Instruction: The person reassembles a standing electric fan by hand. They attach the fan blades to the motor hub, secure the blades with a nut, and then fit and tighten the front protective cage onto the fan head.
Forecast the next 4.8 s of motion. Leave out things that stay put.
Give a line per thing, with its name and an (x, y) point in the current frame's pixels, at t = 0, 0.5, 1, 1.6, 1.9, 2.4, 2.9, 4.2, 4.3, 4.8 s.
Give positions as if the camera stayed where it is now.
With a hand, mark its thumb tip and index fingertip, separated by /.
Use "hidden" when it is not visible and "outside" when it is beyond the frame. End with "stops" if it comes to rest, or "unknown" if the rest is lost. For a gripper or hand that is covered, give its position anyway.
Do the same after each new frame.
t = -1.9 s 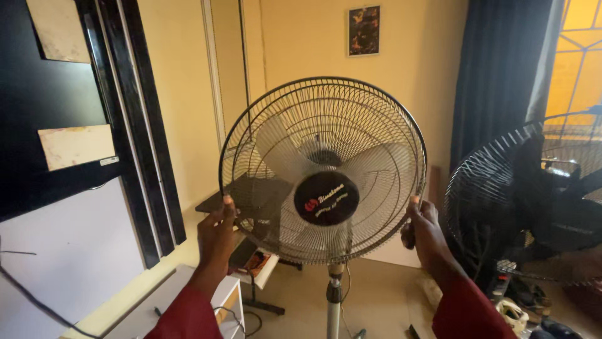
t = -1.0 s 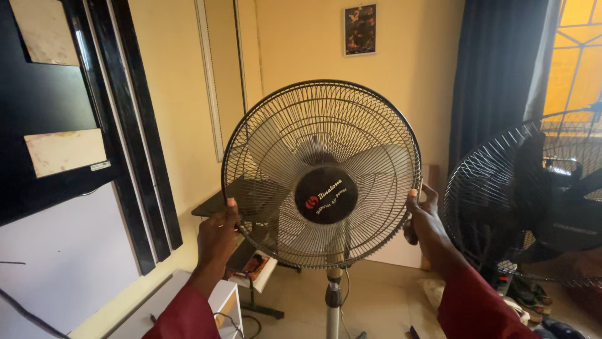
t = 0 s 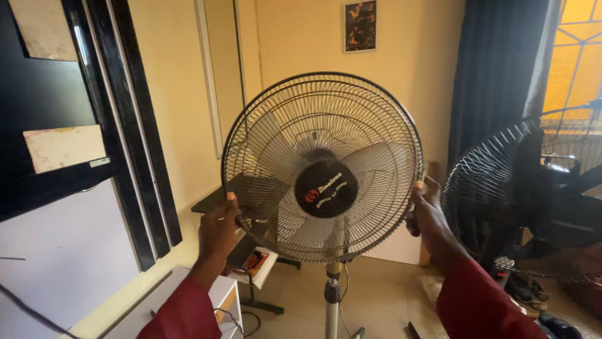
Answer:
round wire front fan cage with Binatone badge: (325, 182) (322, 184) (322, 184) (318, 172) (314, 175) (323, 176) (334, 168) (322, 156) stops
left hand: (234, 197)/(240, 211) (236, 203)/(237, 210) (237, 200)/(238, 208) (224, 191)/(230, 201) (222, 181)/(225, 194) (209, 179)/(225, 200) (216, 184)/(231, 208) (208, 142)/(219, 165) (210, 139)/(221, 162) (209, 142)/(217, 156)
right hand: (416, 187)/(419, 180) (412, 188)/(415, 178) (408, 189)/(412, 174) (412, 165)/(408, 168) (416, 159)/(408, 165) (432, 143)/(425, 157) (428, 114)/(417, 140) (417, 139)/(417, 153) (418, 141)/(417, 154) (419, 141)/(422, 149)

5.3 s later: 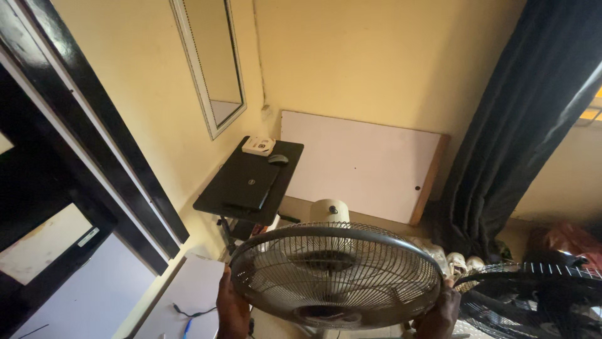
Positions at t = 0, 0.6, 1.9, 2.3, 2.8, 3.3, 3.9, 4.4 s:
round wire front fan cage with Binatone badge: (332, 290) (340, 295) (347, 292) (347, 292) (348, 294) (350, 293) (348, 295) (350, 303)
dark-handled screwdriver: hidden hidden (454, 284) (454, 281) (460, 283) (471, 278) (378, 229) (375, 223)
left hand: (224, 271)/(239, 260) (235, 256)/(245, 250) (310, 245)/(309, 229) (312, 249)/(308, 232) (318, 247)/(307, 236) (315, 246)/(302, 238) (313, 244)/(293, 237) (315, 239)/(303, 247)
right hand: (431, 287)/(441, 277) (442, 290)/(435, 283) (444, 287)/(434, 284) (448, 287)/(437, 285) (449, 283)/(439, 283) (452, 261)/(454, 267) (368, 246)/(372, 236) (367, 244)/(372, 237)

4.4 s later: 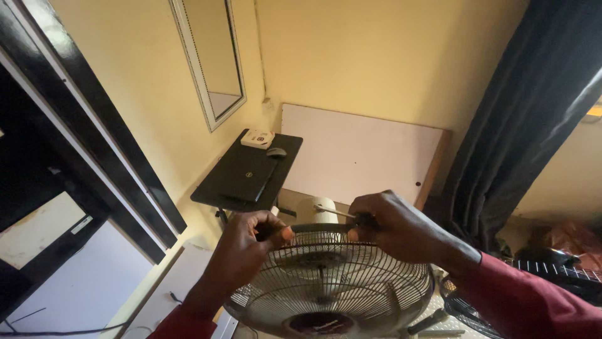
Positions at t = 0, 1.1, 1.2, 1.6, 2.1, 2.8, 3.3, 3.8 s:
dark-handled screwdriver: (355, 218) (353, 222) (353, 221) (359, 219) (362, 214) (376, 219) (381, 227) (383, 244)
left hand: (294, 232)/(283, 240) (316, 242)/(299, 228) (321, 242)/(308, 229) (325, 242)/(312, 232) (307, 241)/(311, 229) (315, 236)/(315, 237) (315, 240)/(313, 227) (312, 243)/(314, 227)
right hand: (346, 238)/(351, 231) (349, 234)/(355, 226) (349, 237)/(355, 226) (349, 244)/(357, 233) (349, 242)/(354, 236) (364, 251)/(367, 249) (362, 254)/(365, 237) (369, 254)/(377, 249)

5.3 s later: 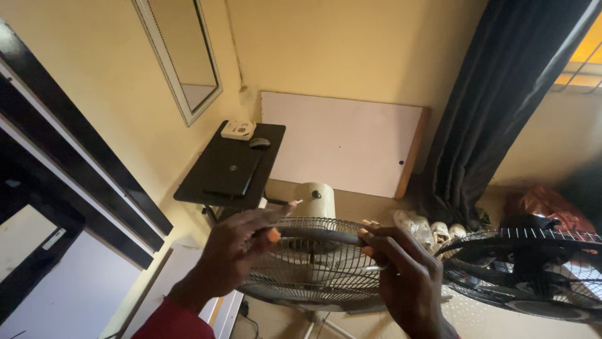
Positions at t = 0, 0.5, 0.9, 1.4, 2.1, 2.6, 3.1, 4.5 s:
round wire front fan cage with Binatone badge: (318, 277) (310, 276) (305, 275) (303, 277) (305, 280) (318, 278) (351, 276) (357, 282)
dark-handled screwdriver: (381, 268) (383, 267) (382, 266) (380, 275) (386, 263) (395, 272) (414, 271) (429, 294)
left hand: (277, 237)/(291, 209) (253, 228)/(267, 210) (239, 248)/(238, 220) (228, 238)/(235, 223) (222, 233)/(240, 219) (292, 247)/(290, 216) (320, 246)/(318, 220) (383, 247)/(366, 220)
right hand: (375, 249)/(365, 237) (361, 242)/(363, 237) (361, 241)/(365, 237) (363, 247)/(364, 237) (364, 239)/(368, 235) (377, 241)/(373, 232) (387, 247)/(381, 232) (424, 272)/(428, 257)

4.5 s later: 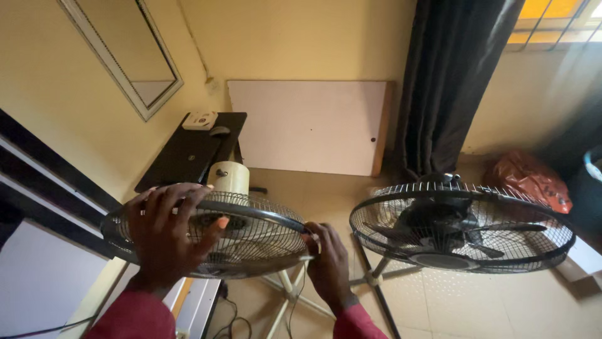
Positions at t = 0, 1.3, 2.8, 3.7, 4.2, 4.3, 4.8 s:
round wire front fan cage with Binatone badge: (212, 249) (215, 248) (215, 246) (230, 247) (236, 253) (241, 250) (247, 250)
dark-handled screwdriver: (309, 257) hidden hidden (323, 252) (303, 274) (306, 271) (308, 272)
left hand: (223, 212)/(206, 187) (134, 244)/(139, 234) (156, 245)/(145, 234) (147, 282)/(144, 260) (152, 279)/(154, 264) (146, 278)/(158, 266) (180, 281)/(187, 271)
right hand: (308, 237)/(308, 222) (322, 234)/(323, 231) (326, 226)/(323, 222) (328, 227)/(323, 229) (315, 243)/(309, 248) (313, 247)/(310, 251) (320, 246)/(311, 255)

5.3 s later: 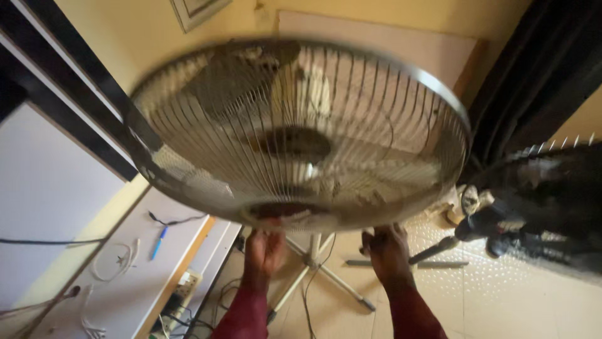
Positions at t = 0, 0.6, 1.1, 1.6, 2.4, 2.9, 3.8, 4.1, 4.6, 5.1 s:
round wire front fan cage with Binatone badge: (293, 169) (286, 146) (294, 157) (298, 149) (293, 149) (284, 164) (294, 164) (292, 167) (306, 168) (312, 164)
dark-handled screwdriver: (371, 243) (358, 218) (364, 243) (352, 234) (348, 239) (346, 237) (328, 238) (340, 236) (338, 243) (341, 238)
left hand: (260, 220)/(264, 215) (272, 208)/(275, 199) (276, 210)/(275, 195) (297, 208)/(300, 196) (300, 212)/(303, 199) (293, 236)/(315, 211) (303, 234)/(318, 216) (300, 236)/(320, 215) (302, 233)/(316, 218) (306, 231)/(316, 219)
right hand: (372, 226)/(371, 208) (366, 204)/(361, 207) (364, 228)/(357, 223) (350, 226)/(348, 219) (346, 226)/(347, 220) (330, 227)/(329, 228) (335, 229)/(329, 226) (334, 229)/(331, 224) (335, 231)/(334, 227) (336, 226)/(333, 227)

